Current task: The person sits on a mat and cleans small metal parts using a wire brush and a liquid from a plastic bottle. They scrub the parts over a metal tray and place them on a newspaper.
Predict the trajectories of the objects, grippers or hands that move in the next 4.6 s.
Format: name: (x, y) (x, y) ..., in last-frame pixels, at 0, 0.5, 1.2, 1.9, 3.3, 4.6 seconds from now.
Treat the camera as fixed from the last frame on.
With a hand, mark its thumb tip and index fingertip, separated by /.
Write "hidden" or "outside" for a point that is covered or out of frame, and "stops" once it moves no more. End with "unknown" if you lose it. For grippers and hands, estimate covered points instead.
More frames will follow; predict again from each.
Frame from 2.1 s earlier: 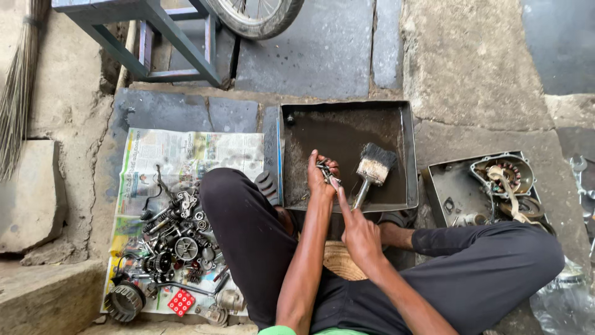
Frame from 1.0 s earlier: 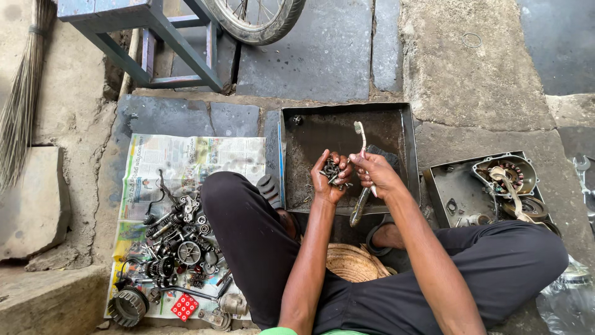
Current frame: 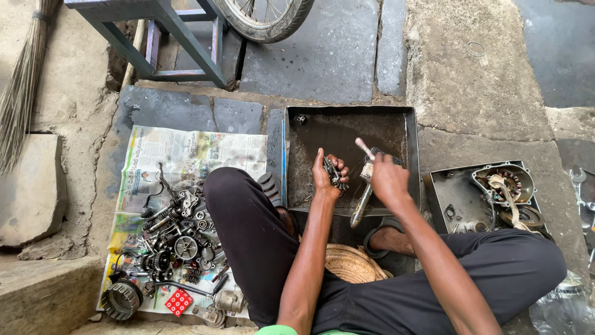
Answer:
pink and white toothbrush: (368, 153) (346, 165) (359, 161) (334, 180) (341, 184) (369, 157)
left hand: (319, 147)/(333, 162) (324, 146)/(340, 161) (321, 148)/(342, 156) (324, 151)/(333, 166) (314, 151)/(321, 163) (334, 148)/(346, 165)
right hand: (377, 168)/(379, 155) (365, 199)/(355, 164) (369, 201)/(365, 163) (351, 217)/(345, 181) (355, 225)/(351, 188) (375, 173)/(376, 156)

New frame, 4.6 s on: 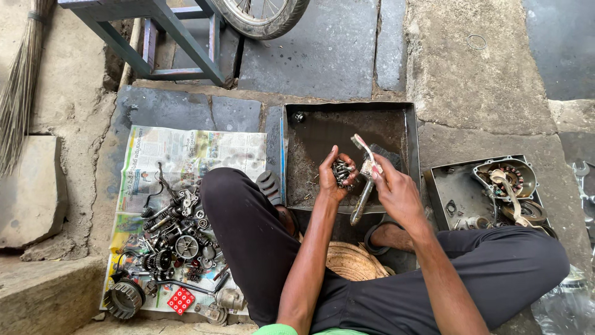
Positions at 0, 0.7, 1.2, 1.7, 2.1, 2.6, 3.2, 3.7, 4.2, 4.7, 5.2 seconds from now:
handful of bolts and small metal parts: (342, 172) (327, 174) (321, 172) (342, 171) (338, 169) (337, 172) (337, 170) (338, 170) (342, 173) (329, 161) (333, 164)
pink and white toothbrush: (368, 154) (299, 105) (306, 117) (362, 149) (360, 157) (344, 167) (344, 161) (358, 159) (348, 159) (340, 165) (341, 167)
small round metal part: (298, 117) (298, 115) (311, 130) (345, 158) hidden hidden hidden hidden hidden hidden hidden
left hand: (332, 145)/(345, 163) (314, 151)/(323, 163) (306, 148)/(323, 155) (339, 152)/(348, 158) (334, 148)/(346, 154) (332, 151)/(343, 156) (331, 150)/(341, 152) (333, 153)/(344, 154) (336, 151)/(346, 155) (332, 149)/(339, 157) (326, 149)/(335, 155)
right hand: (374, 171)/(375, 154) (301, 121)/(308, 110) (311, 135)/(314, 125) (373, 164)/(372, 147) (380, 192)/(370, 160) (362, 205)/(357, 166) (357, 201)/(353, 167) (374, 187)/(369, 157) (364, 197)/(360, 159) (357, 202)/(354, 163) (359, 205)/(354, 164)

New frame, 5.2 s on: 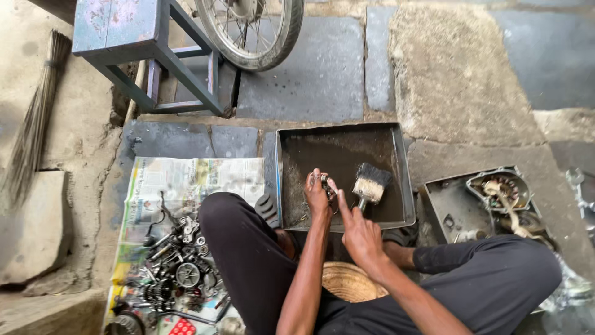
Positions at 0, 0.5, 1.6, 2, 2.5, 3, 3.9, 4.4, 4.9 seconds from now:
handful of bolts and small metal parts: (326, 185) (330, 188) (327, 187) (335, 186) (335, 188) (338, 190) (336, 189) stops
pink and white toothbrush: (334, 187) (363, 176) (349, 178) (374, 174) (376, 169) (355, 179) (377, 193) (399, 208) (376, 167)
long steel pin: hidden hidden hidden hidden hidden hidden (348, 194) (355, 187) (336, 180)
left hand: (319, 171)/(328, 176) (318, 171)/(336, 177) (311, 171)/(324, 171) (321, 171)/(329, 173) (322, 172)/(331, 174) (326, 172)/(336, 173) (327, 176)/(334, 167) (324, 173)/(334, 165) (323, 171)/(337, 164)
right hand: (354, 224)/(346, 184) (376, 206)/(371, 176) (361, 207)/(360, 179) (353, 192)/(353, 192) (349, 189)/(354, 184) (348, 188)/(353, 178) (353, 206)/(356, 201) (366, 202)/(372, 198) (375, 192)/(380, 182)

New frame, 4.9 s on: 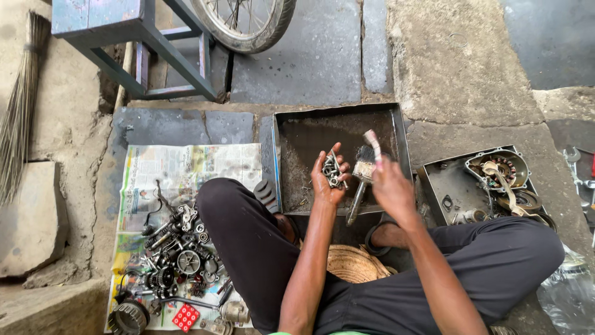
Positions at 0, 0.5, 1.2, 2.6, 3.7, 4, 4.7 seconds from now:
handful of bolts and small metal parts: (332, 171) (323, 171) (326, 176) (321, 172) (302, 169) (304, 169) (334, 168)
pink and white toothbrush: (376, 149) (350, 174) (333, 184) (352, 163) (367, 176) stops
long steel pin: (336, 162) (329, 165) (326, 174) (318, 173) (298, 164) (298, 162) (336, 166)
left hand: (323, 153)/(337, 146) (312, 151)/(319, 153) (315, 153)/(319, 157) (308, 153)/(314, 155) (295, 155)/(301, 150) (298, 156)/(304, 146) (326, 155)/(335, 145)
right hand: (375, 174)/(380, 163) (366, 204)/(359, 172) (349, 223)/(346, 185) (369, 202)/(360, 170) (464, 239)/(465, 235) (408, 272)/(409, 268) (395, 189)/(390, 174)

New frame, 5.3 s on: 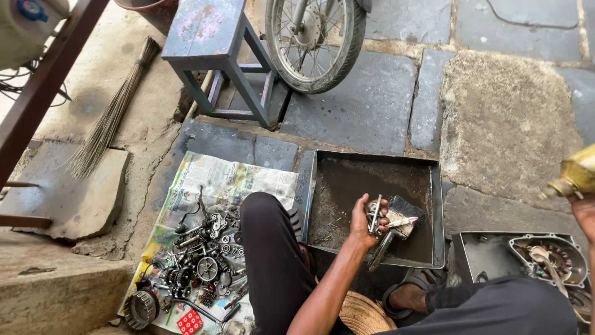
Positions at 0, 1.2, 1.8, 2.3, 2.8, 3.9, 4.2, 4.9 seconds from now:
handful of bolts and small metal parts: (374, 217) (371, 216) (368, 215) (367, 216) (369, 221) (364, 216) (364, 211) (362, 210)
yellow plastic squeeze bottle: (576, 174) (451, 217) (439, 219) (437, 217) (432, 220) (434, 221) (440, 221) (441, 219)
long steel pin: (376, 213) (363, 206) (371, 211) (341, 187) stops
left hand: (367, 193)/(383, 201) (364, 201)/(377, 197) (368, 197)/(374, 200) (360, 199)/(371, 200) (364, 194)/(370, 205) (356, 196)/(367, 201) (354, 196)/(363, 191) (354, 195)/(368, 184)
right hand: (571, 170)/(569, 168) (430, 230)/(452, 210) (417, 234)/(433, 217) (414, 231)/(430, 216) (413, 236)/(428, 216) (412, 235)/(434, 211) (416, 236)/(444, 209) (418, 229)/(440, 211)

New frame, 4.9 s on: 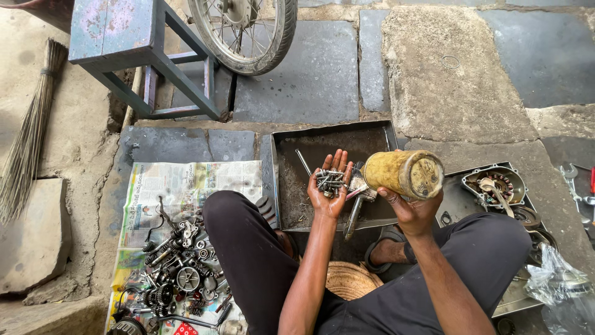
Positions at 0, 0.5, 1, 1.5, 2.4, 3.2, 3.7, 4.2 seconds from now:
handful of bolts and small metal parts: (329, 181) (329, 182) (325, 183) (333, 189) (336, 186) (328, 186) (337, 191) (347, 196)
yellow plastic squeeze bottle: (402, 174) (389, 177) (393, 170) (386, 181) (393, 185) (398, 170) (380, 167) (400, 160)
left hand: (318, 169)/(329, 155) (318, 171)/(327, 159) (314, 174)/(320, 166) (325, 171)/(334, 174) (327, 170)/(338, 173) (318, 170)/(322, 173) (326, 174)/(332, 176) (336, 180)/(344, 178)
right hand: (382, 188)/(399, 167) (375, 196)/(389, 172) (381, 183)/(393, 166) (367, 197)/(386, 171) (372, 199)/(399, 169) (410, 167)/(402, 162) (409, 166)/(373, 158) (432, 164)/(386, 148)

